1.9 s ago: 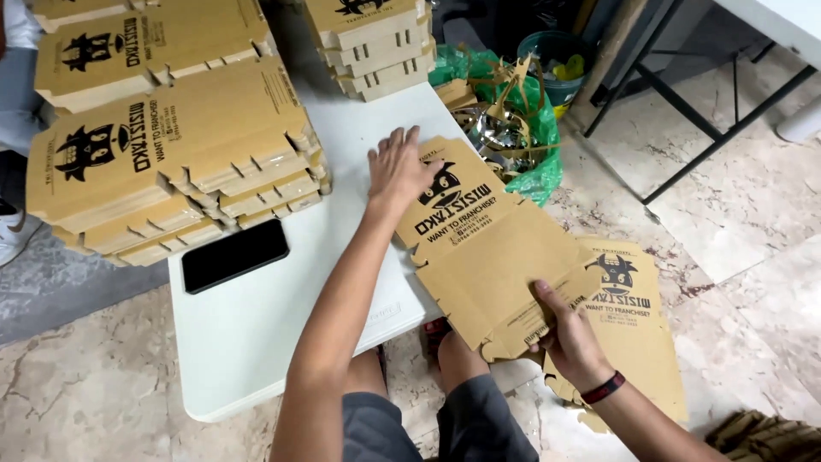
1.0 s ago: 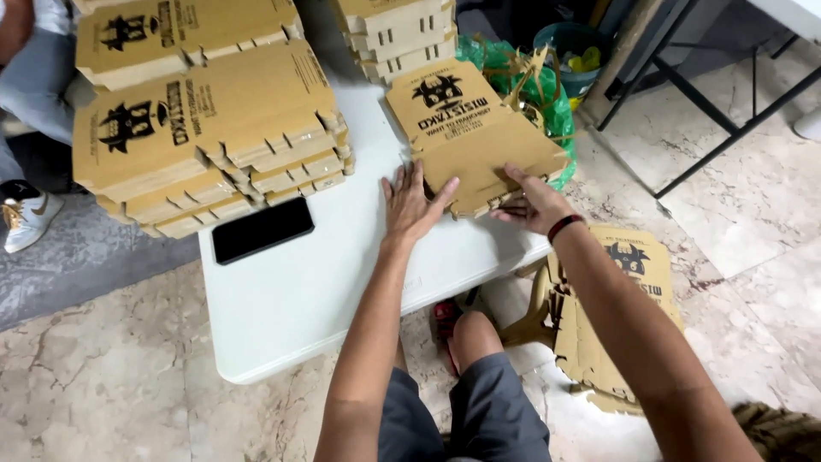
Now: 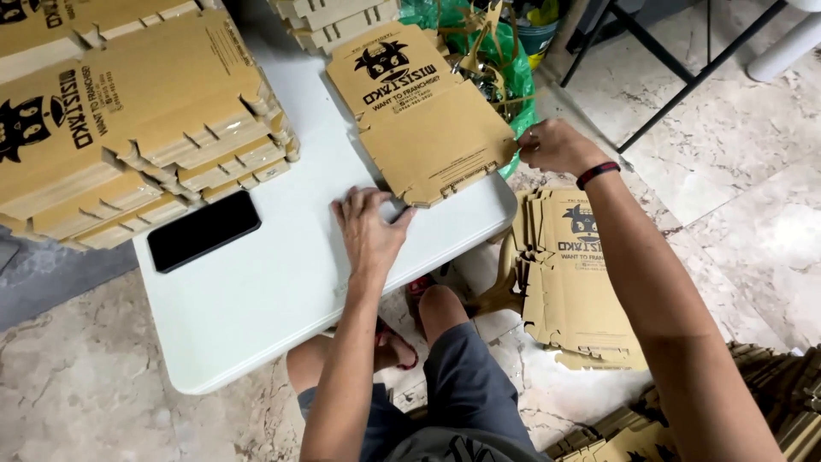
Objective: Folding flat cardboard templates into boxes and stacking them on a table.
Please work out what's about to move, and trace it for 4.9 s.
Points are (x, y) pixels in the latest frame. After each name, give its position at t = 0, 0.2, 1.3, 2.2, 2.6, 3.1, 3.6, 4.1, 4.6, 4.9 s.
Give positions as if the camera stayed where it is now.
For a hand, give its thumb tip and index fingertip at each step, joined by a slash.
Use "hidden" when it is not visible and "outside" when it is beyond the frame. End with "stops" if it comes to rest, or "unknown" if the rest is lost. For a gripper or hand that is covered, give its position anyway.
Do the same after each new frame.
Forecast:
left hand: (412, 213)/(389, 196) (416, 211)/(394, 201) (413, 208)/(408, 208) (440, 207)/(431, 201) (438, 204)/(434, 202) (550, 321)/(521, 288) (564, 334)/(534, 309) (569, 331)/(533, 308) (575, 333)/(534, 310) (577, 333)/(533, 310)
right hand: (521, 153)/(519, 149) (517, 149)/(526, 151) (520, 151)/(522, 153) (472, 185)/(474, 183) (488, 183)/(484, 175) (623, 321)/(633, 331) (611, 319)/(626, 325) (617, 314)/(632, 327) (619, 316)/(636, 325) (622, 314)/(639, 323)

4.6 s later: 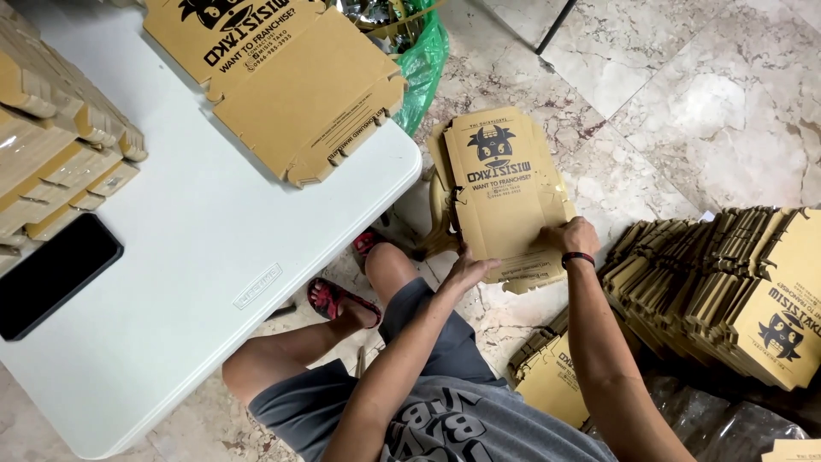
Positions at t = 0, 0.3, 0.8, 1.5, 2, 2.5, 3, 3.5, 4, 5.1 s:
bundle of flat printed cardboard templates: (508, 194) (508, 195) (507, 194) (516, 190) (539, 248) (386, 369) (376, 362) (362, 353) (338, 344) (355, 377)
black smartphone: (55, 276) (55, 276) (55, 276) (55, 276) (55, 276) (55, 276) (55, 276) (56, 268) (89, 298) hidden
left hand: (503, 262)/(465, 246) (505, 262)/(464, 246) (506, 261)/(464, 245) (479, 251)/(464, 243) (340, 382)/(358, 340) (210, 447)/(271, 389) outside (62, 306)/outside (79, 357)/(39, 290) (161, 427)/(143, 422)
right hand: (546, 231)/(562, 235) (548, 229)/(564, 233) (561, 225)/(562, 231) (560, 214)/(562, 211) (559, 264)/(547, 252) (441, 307)/(432, 247) (398, 323)/(391, 277) (395, 312)/(393, 290) (390, 307)/(384, 302) (376, 317)/(380, 279)

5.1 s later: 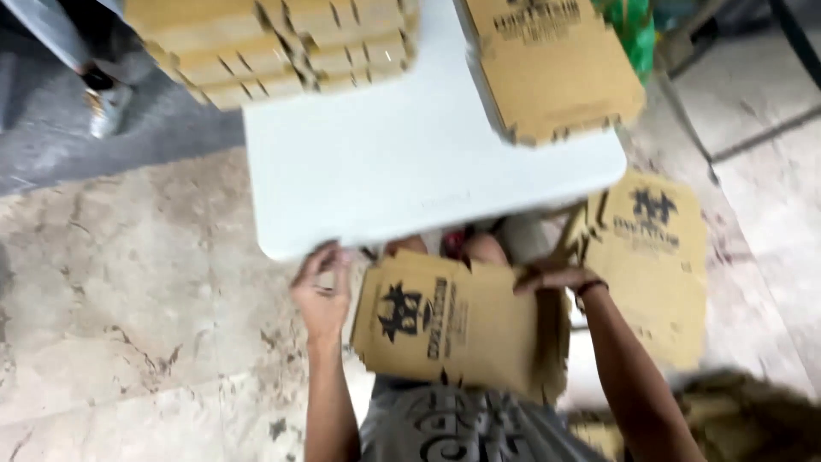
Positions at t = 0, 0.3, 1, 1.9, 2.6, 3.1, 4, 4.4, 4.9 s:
bundle of flat printed cardboard templates: (459, 323) (462, 334) (429, 286) (350, 87) (362, 92) (404, 308) (443, 351) (445, 353) (460, 366)
left hand: (344, 256)/(337, 244) (347, 289)/(321, 283) (309, 319)/(292, 289) (249, 125)/(218, 92) (274, 145)/(261, 139) (340, 354)/(339, 380) (344, 331)/(380, 315) (361, 345)/(373, 337) (426, 280)/(420, 267)
right hand: (509, 283)/(514, 259) (581, 280)/(589, 265) (537, 285)/(554, 313) (471, 64)/(495, 30) (458, 97)/(509, 126) (477, 340)/(520, 381) (455, 281)/(471, 311) (460, 295)/(502, 295) (431, 307)/(470, 293)

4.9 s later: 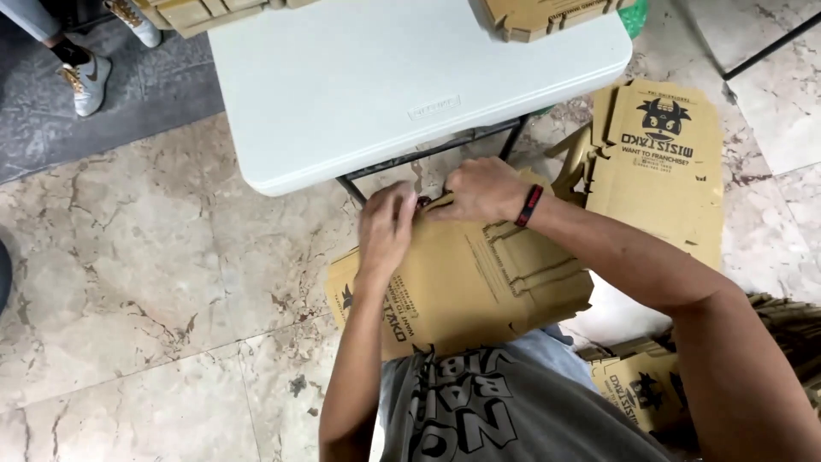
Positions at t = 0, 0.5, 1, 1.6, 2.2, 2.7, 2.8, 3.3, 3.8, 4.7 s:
bundle of flat printed cardboard templates: (462, 282) (457, 279) (459, 285) (451, 305) (454, 293) (451, 292) (451, 291) (450, 287) (452, 289) (440, 283)
left hand: (419, 193)/(413, 185) (416, 195)/(416, 219) (357, 235)/(370, 271) (341, 254)/(362, 286) (341, 257)/(359, 290) (341, 259)/(360, 293) (342, 258)/(360, 292) (341, 260)/(358, 292) (344, 256)/(361, 288) (350, 251)/(346, 286)
right hand: (427, 226)/(469, 210) (419, 242)/(467, 216) (507, 203)/(491, 228) (501, 295)/(484, 296) (488, 266)/(473, 272) (486, 295)/(464, 274) (483, 288)/(460, 267) (484, 299)/(451, 256) (471, 263)/(445, 223) (461, 249)/(442, 228)

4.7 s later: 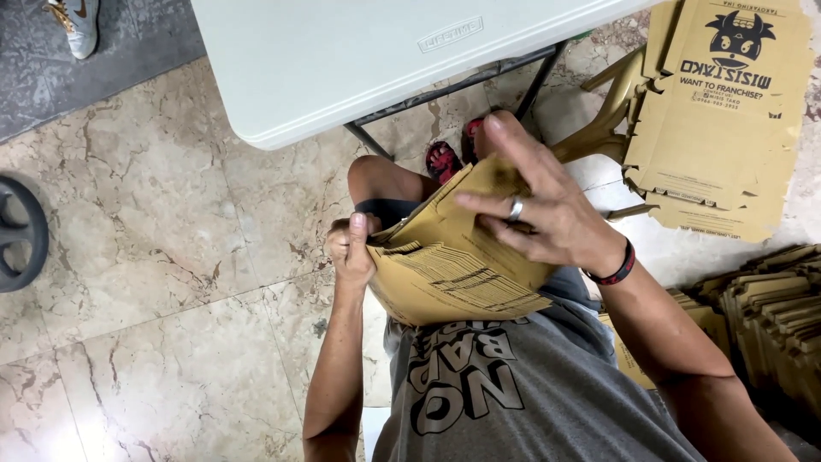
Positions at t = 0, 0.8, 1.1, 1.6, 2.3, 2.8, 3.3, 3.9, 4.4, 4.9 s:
bundle of flat printed cardboard templates: (459, 254) (454, 257) (464, 255) (457, 259) (450, 258) (453, 257) (446, 258) stops
left hand: (360, 216)/(357, 253) (361, 218)/(383, 226) (356, 218)/(373, 252) (359, 214)/(381, 241) (364, 218)/(356, 256) stops
right hand: (483, 217)/(462, 196) (480, 263)/(455, 208) (478, 255)/(456, 213) (479, 238)/(443, 225) (468, 277)/(441, 223) (467, 261)/(447, 224) (463, 295)/(435, 225) (456, 248)/(437, 209) (445, 289)/(425, 233) (451, 275)/(428, 234)

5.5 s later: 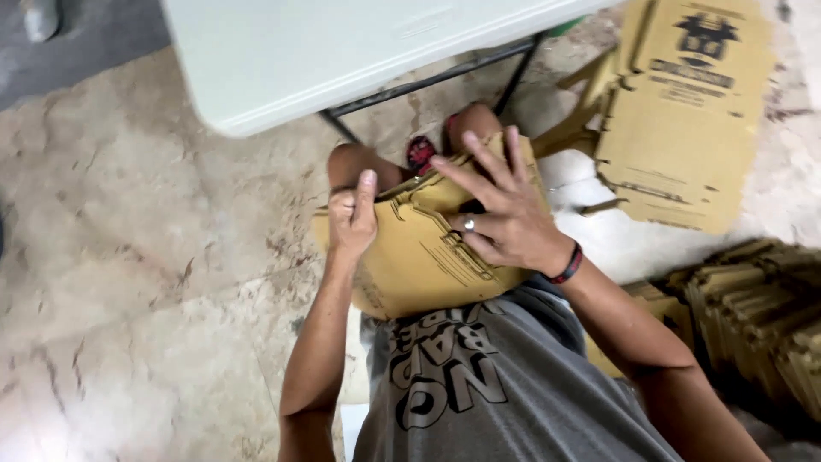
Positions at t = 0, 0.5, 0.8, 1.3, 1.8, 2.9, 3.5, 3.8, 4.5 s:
bundle of flat printed cardboard templates: (430, 244) (485, 237) (493, 177) (462, 219) (473, 212) (454, 204) outside outside outside
few flat printed cardboard templates: hidden hidden (519, 234) (811, 18) (703, 106) stops
left hand: (365, 180)/(364, 223) (546, 143)/(506, 164) (497, 161)/(486, 154) (462, 164)/(453, 149) (402, 158)/(381, 138) (340, 223)/(335, 203) unknown
right hand: (455, 240)/(449, 231) (542, 229)/(536, 196) (633, 212)/(612, 200) (799, 149)/(800, 160) (671, 196)/(652, 228) (567, 199)/(582, 165) outside outside outside

